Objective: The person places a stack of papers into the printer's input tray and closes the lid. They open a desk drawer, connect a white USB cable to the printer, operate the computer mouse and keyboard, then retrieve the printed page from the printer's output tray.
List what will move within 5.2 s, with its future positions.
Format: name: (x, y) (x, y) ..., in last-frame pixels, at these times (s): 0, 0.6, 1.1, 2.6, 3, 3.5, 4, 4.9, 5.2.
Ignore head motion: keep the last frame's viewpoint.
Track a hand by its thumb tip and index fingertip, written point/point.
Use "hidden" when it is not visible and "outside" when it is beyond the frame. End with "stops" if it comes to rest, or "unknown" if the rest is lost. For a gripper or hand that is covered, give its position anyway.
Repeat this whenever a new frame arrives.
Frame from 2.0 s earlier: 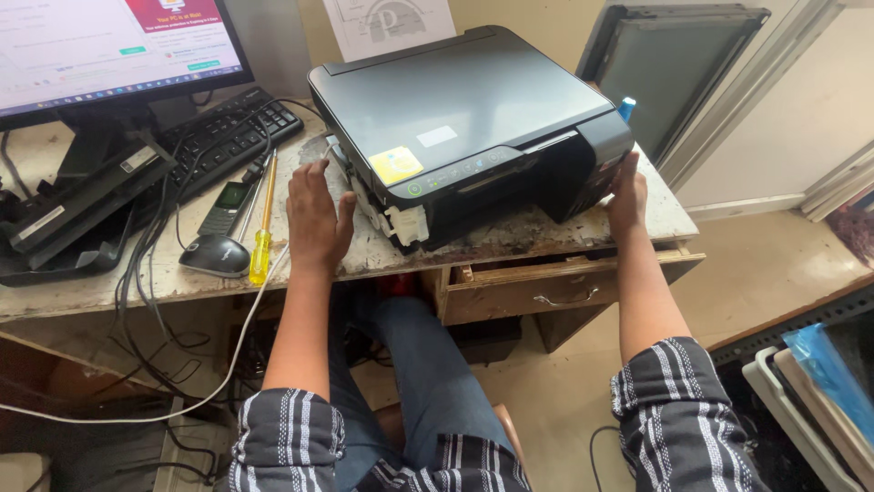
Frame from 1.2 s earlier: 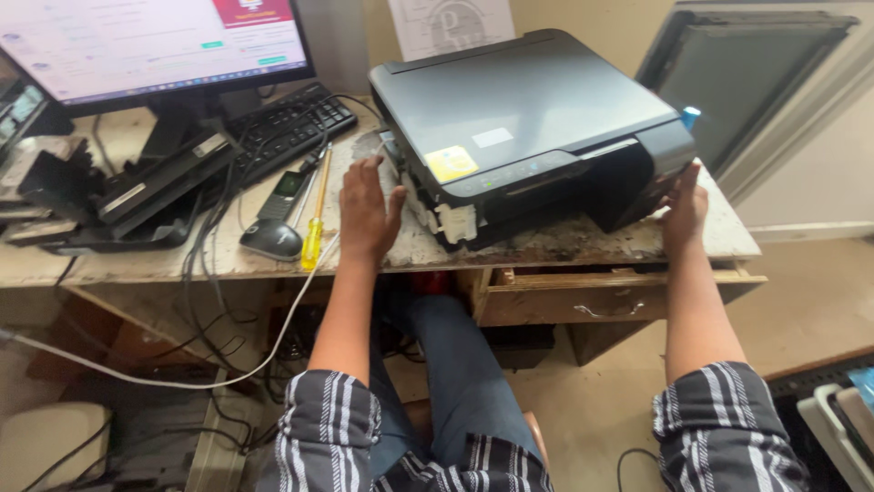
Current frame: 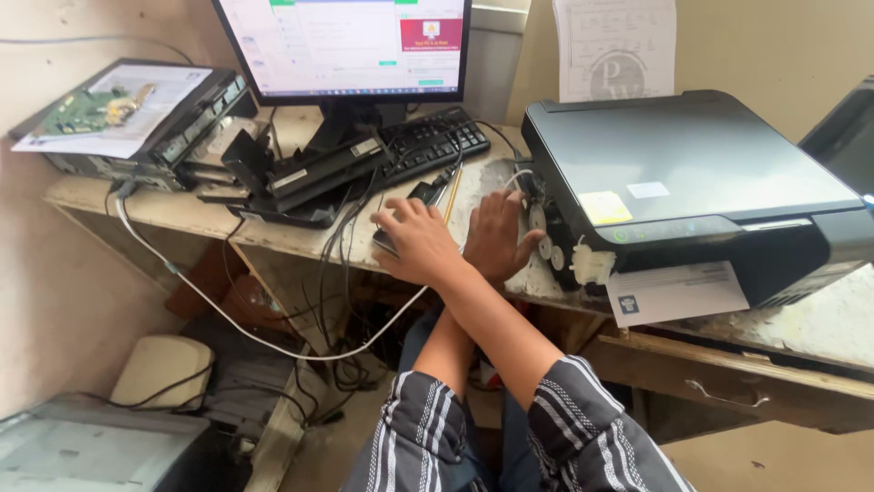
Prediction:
printed paper sheet with blue logo: (676, 292) (676, 292) (676, 292) (676, 292) (676, 292) (795, 326) (772, 312) (818, 429) outside
left hand: (549, 229)/(523, 191) (552, 234)/(524, 199) (551, 236)/(523, 201) (549, 236)/(521, 205) (547, 236)/(521, 207) (542, 227)/(517, 205) (544, 225)/(521, 206) (793, 402)/(779, 305) (782, 299)/(773, 288)
right hand: (376, 251)/(375, 219) (392, 260)/(376, 232) (390, 260)/(375, 234) (383, 265)/(371, 236) (381, 266)/(370, 234) (611, 398)/(606, 345) (829, 313)/outside outside outside

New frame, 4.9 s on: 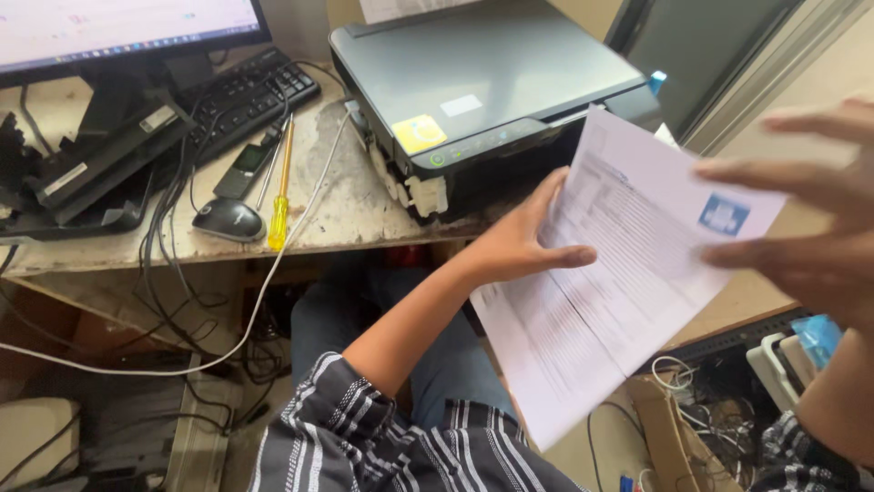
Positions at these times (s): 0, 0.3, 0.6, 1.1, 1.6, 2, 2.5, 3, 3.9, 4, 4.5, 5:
printed paper sheet with blue logo: (621, 273) (678, 236) outside outside outside outside outside outside outside outside stops
left hand: (592, 258)/(577, 178) (571, 171)/(570, 164) outside outside outside outside outside outside outside outside (380, 176)/(363, 148) (369, 179)/(358, 156)
right hand: (712, 245)/(702, 251) (783, 107)/(870, 71) (640, 143)/(673, 127) (645, 153)/(669, 138) (630, 151)/(658, 136) (630, 151)/(658, 136) (632, 152)/(660, 137) (634, 152)/(660, 137) (644, 152)/(664, 138) (656, 151)/(671, 137) (302, 261)/(313, 240) (243, 237)/(205, 204)

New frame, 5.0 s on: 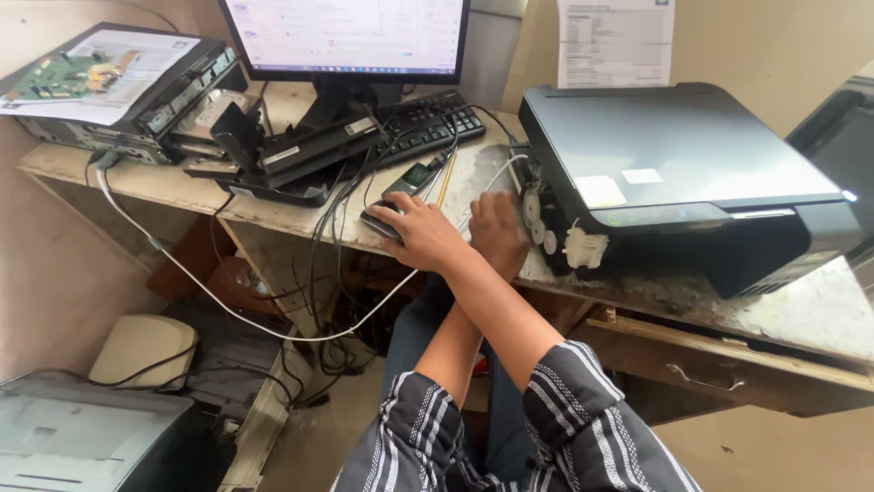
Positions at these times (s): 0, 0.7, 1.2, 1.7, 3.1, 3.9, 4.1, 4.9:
left hand: (511, 225)/(510, 201) (516, 227)/(514, 214) (515, 226)/(514, 215) (517, 227)/(514, 217) (517, 230)/(514, 218) (516, 229)/(516, 220) stops

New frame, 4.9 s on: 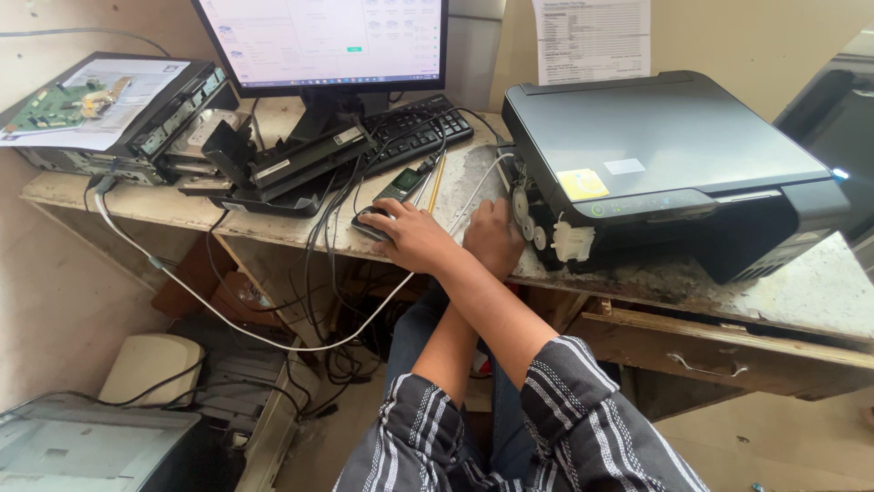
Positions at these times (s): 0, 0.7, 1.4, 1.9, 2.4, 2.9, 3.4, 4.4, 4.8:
left hand: (507, 227)/(505, 218) (510, 225)/(509, 216) (510, 224)/(509, 215) (511, 225)/(510, 215) (513, 225)/(511, 216) (513, 225)/(511, 215) (514, 226)/(512, 217) (527, 230)/(509, 203) (528, 230)/(513, 214)
right hand: (374, 249)/(357, 215) (380, 250)/(362, 215) (385, 252)/(363, 220) (387, 252)/(366, 222) (383, 252)/(363, 219) (379, 249)/(364, 218) (383, 250)/(364, 218) (401, 151)/(396, 108) (390, 155)/(389, 119)

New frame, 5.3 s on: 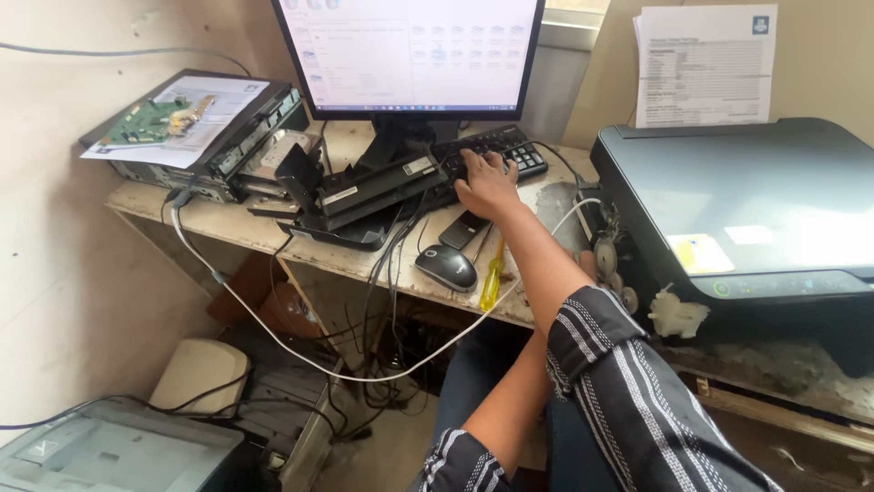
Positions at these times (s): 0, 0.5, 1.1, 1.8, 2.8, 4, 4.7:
left hand: (606, 286)/(588, 267) (603, 287)/(585, 266) (601, 287)/(584, 265) (599, 296)/(587, 273) (600, 295)/(594, 264) (589, 301)/(582, 274) (591, 288)/(587, 264)
right hand: (455, 179)/(462, 138) (468, 181)/(461, 143) (454, 186)/(460, 147) (457, 176)/(458, 144) (412, 260)/(414, 250) (462, 181)/(459, 138) (453, 180)/(454, 124)

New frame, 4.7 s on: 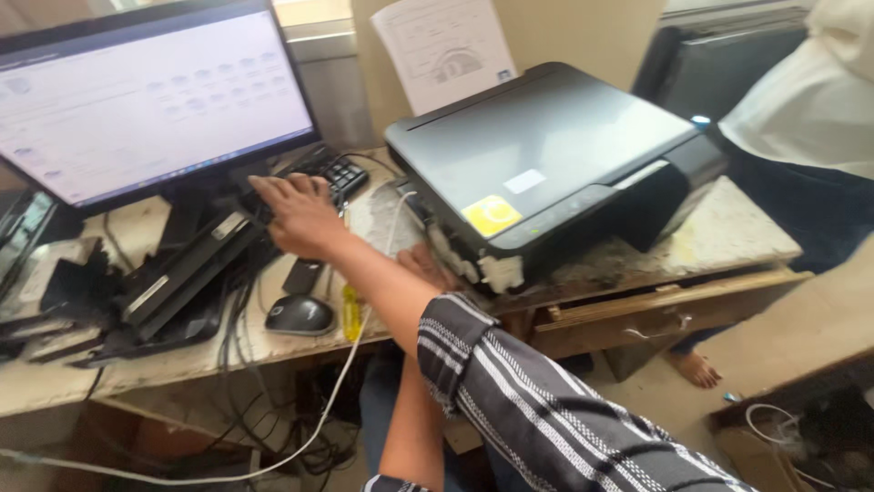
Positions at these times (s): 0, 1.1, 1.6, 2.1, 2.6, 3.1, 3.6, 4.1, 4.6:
left hand: (443, 265)/(430, 246) (422, 242)/(409, 243) (417, 240)/(408, 244) (416, 240)/(410, 244) (424, 242)/(416, 249) stops
right hand: (270, 221)/(241, 165) (628, 101)/(622, 103) (615, 85)/(619, 94) (645, 72)/(641, 94) stops

